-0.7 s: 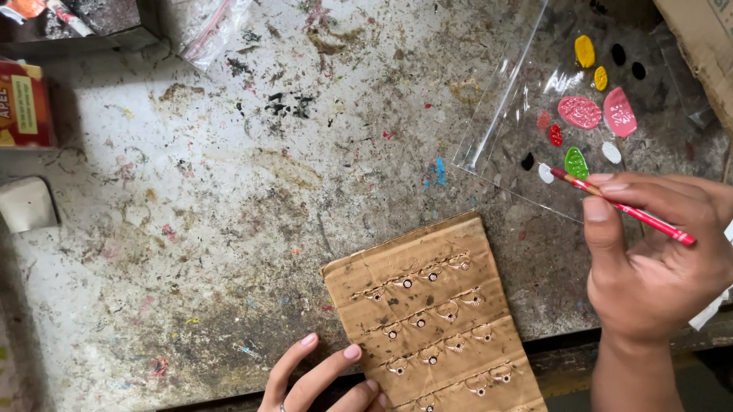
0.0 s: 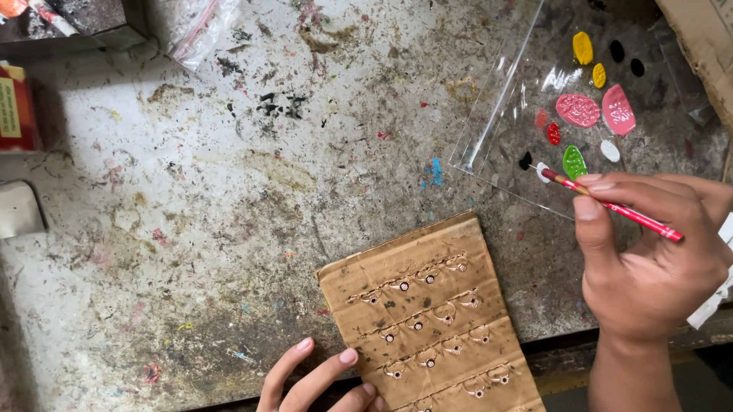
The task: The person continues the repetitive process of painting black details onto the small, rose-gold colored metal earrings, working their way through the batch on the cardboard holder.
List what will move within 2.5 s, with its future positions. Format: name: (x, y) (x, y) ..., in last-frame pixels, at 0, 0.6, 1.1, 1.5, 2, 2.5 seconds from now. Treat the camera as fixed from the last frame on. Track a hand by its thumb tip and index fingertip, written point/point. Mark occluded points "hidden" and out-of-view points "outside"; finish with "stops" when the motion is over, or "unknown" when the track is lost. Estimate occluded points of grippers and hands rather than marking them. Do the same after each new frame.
red fine-tipped paintbrush: (608, 205) (605, 209) (590, 361) (552, 360) (507, 353) (501, 352)
left hand: (380, 393)/(373, 393) (379, 395)/(372, 391) (374, 398)/(367, 391) (361, 401)/(360, 395) (347, 408)/(357, 403) (342, 403)/(357, 406)
right hand: (587, 191)/(606, 192) (580, 194)/(602, 198) (570, 351)/(590, 352) (531, 355)/(549, 353) (488, 343)/(504, 347) (483, 343)/(502, 346)

